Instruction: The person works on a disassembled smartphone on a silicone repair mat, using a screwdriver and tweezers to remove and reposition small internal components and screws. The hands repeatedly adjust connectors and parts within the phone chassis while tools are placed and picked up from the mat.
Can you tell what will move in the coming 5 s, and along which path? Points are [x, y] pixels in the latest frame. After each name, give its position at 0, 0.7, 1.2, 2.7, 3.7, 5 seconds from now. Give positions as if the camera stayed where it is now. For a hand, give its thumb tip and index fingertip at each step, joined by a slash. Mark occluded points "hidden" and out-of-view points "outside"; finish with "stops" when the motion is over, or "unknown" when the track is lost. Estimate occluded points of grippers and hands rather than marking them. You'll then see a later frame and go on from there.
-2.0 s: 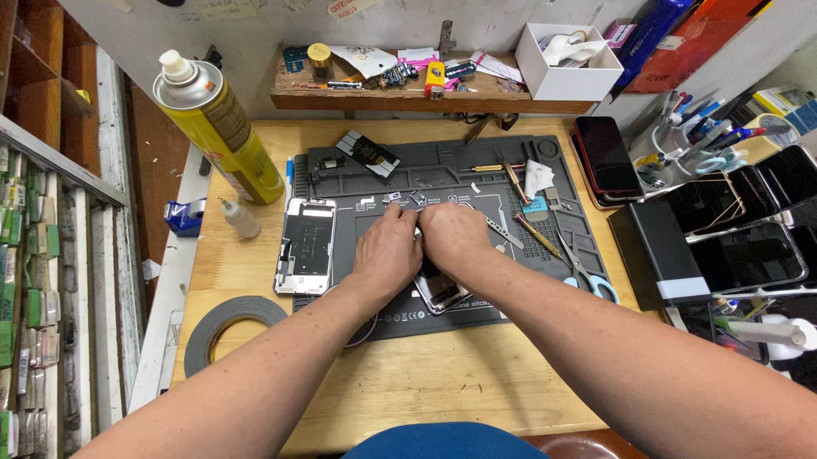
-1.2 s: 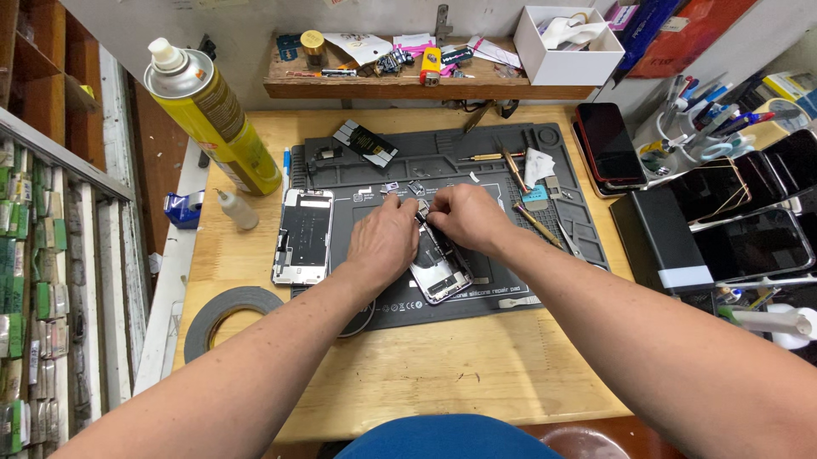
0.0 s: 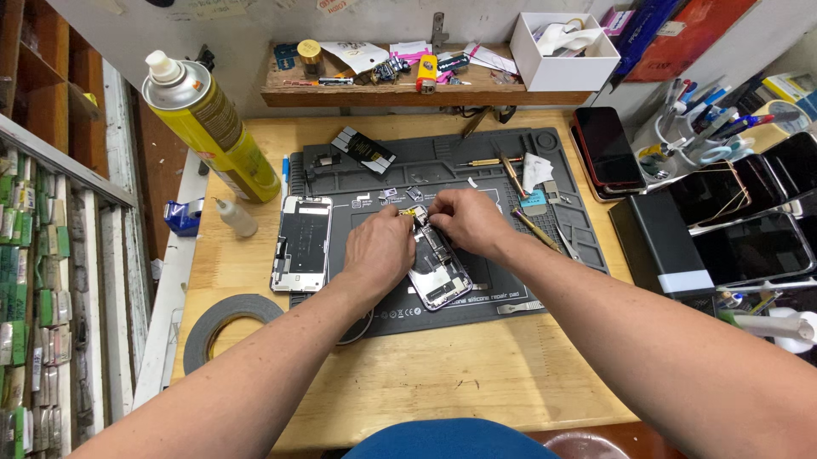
small black phone component: [424, 217] [420, 220] [422, 218] [464, 188] stops
left hand: [408, 235]/[405, 232] [413, 230]/[416, 224] [409, 231]/[411, 231] [416, 239]/[411, 228] [404, 225]/[397, 216] [400, 225]/[402, 221]
right hand: [432, 220]/[432, 218] [430, 225]/[430, 219] [427, 218]/[428, 213] [480, 190]/[477, 191] [423, 225]/[422, 218] [424, 220]/[425, 215]

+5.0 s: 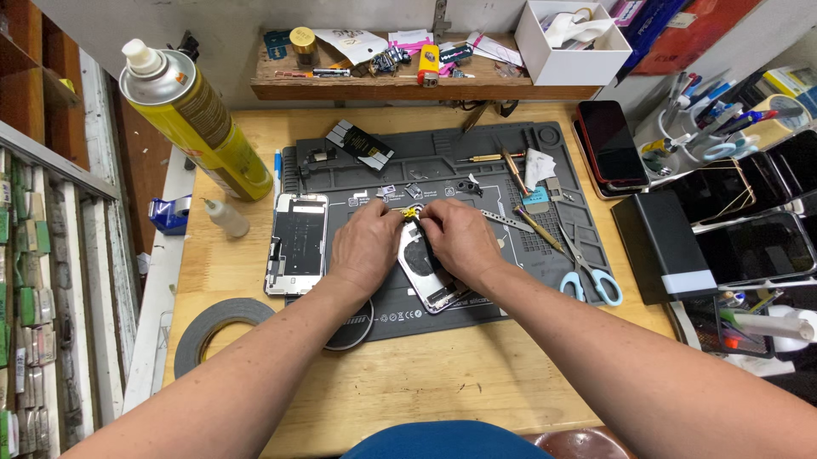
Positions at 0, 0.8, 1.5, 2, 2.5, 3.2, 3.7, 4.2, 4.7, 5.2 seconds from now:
left hand: [399, 226]/[400, 222] [393, 226]/[386, 204] [389, 229]/[403, 218] [404, 222]/[402, 217] [404, 217]/[398, 221] [405, 219]/[396, 206] stops
right hand: [424, 222]/[425, 216] [419, 230]/[416, 215] [420, 224]/[414, 216] [421, 226]/[416, 217] [437, 241]/[430, 229] [436, 248]/[427, 226] [440, 247]/[433, 225] [440, 247]/[429, 229] [443, 248]/[431, 227] [438, 255]/[429, 229]

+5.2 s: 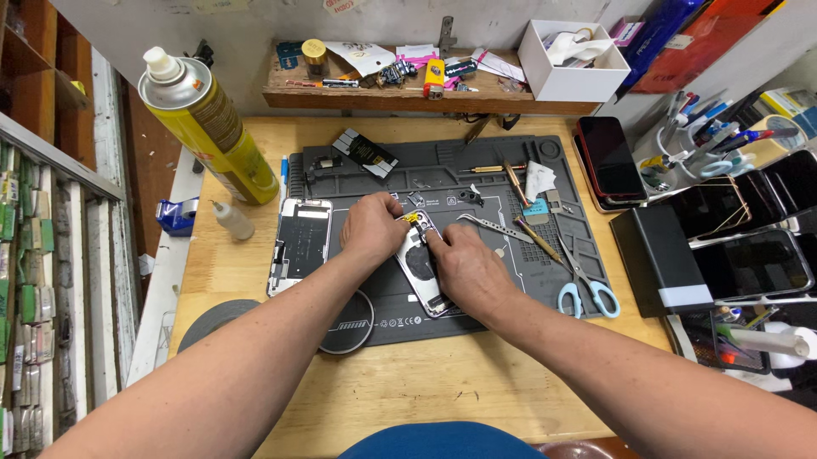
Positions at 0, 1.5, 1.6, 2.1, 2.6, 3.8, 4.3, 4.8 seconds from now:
left hand: [405, 226]/[398, 215] [404, 225]/[395, 215] [404, 224]/[395, 214] [407, 224]/[396, 214] [406, 227]/[396, 214] [404, 226]/[397, 214] [398, 215]/[394, 214] [418, 234]/[422, 247]
right hand: [438, 260]/[429, 234] [436, 254]/[432, 228] [436, 252]/[430, 231] [439, 251]/[428, 235] [444, 255]/[427, 236] [425, 244]/[444, 221] [425, 245]/[441, 234] [433, 236]/[435, 234]

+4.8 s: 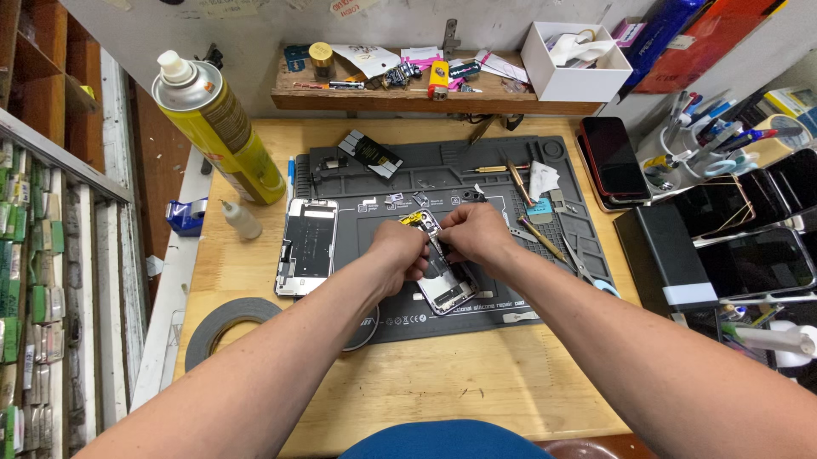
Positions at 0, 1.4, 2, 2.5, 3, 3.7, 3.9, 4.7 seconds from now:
left hand: [424, 233]/[428, 245] [419, 234]/[428, 241] [408, 233]/[408, 217] [397, 226]/[395, 215] stops
right hand: [439, 235]/[440, 233] [431, 232]/[440, 230] [431, 235]/[440, 235] [421, 243]/[411, 224] [418, 245]/[409, 224] [466, 198]/[466, 180] [492, 199]/[492, 184] [483, 195]/[485, 193]

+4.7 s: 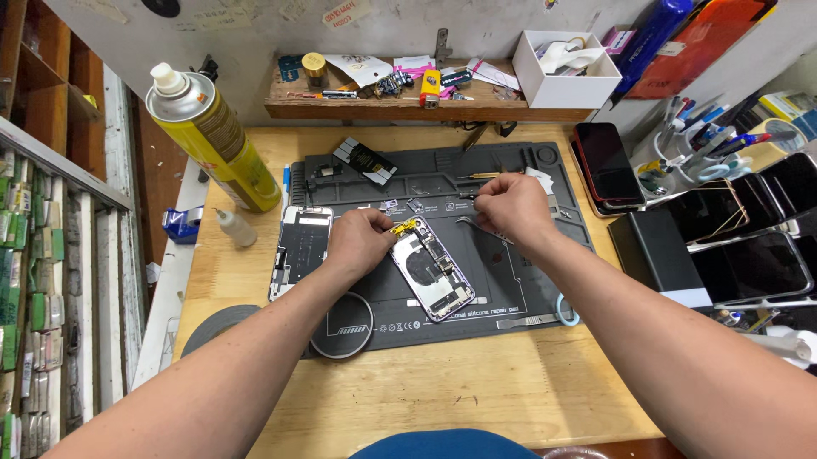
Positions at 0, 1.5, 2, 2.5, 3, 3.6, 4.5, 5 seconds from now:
small black phone component: [474, 199] [421, 221] [421, 227] [420, 226] [419, 227] [418, 227] hidden hidden
left hand: [393, 237]/[390, 228] [392, 236]/[391, 228] [392, 236]/[390, 228] [392, 236]/[391, 228] [399, 236]/[391, 218] [404, 230]/[416, 215] [417, 226]/[411, 217] [419, 227]/[410, 216]
right hand: [477, 203]/[479, 201] [428, 224]/[430, 225] [428, 224]/[431, 226] [427, 229]/[426, 230] [426, 227]/[422, 229] [429, 232]/[423, 222] [440, 236]/[438, 236] [435, 241]/[439, 239]

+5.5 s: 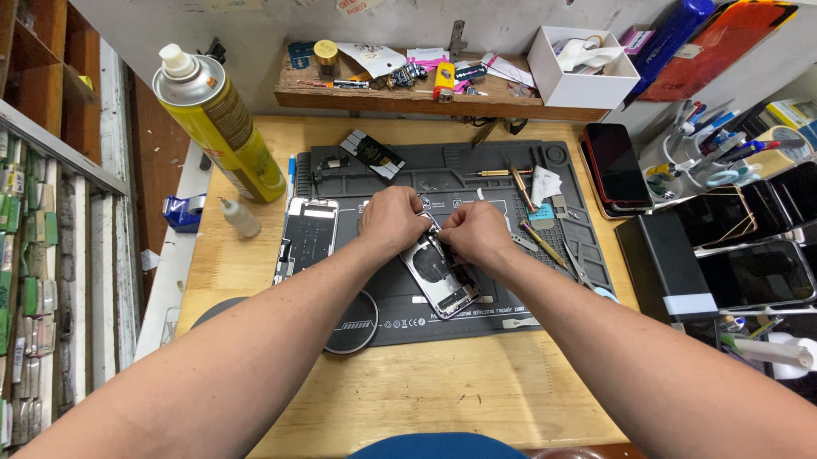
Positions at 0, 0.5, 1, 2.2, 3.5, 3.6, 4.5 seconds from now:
right hand: [439, 234]/[446, 238] [454, 254]/[439, 235] [449, 251]/[436, 236] [455, 251]/[440, 233] [450, 262]/[435, 240] [452, 256]/[438, 234] [444, 259]/[434, 239]

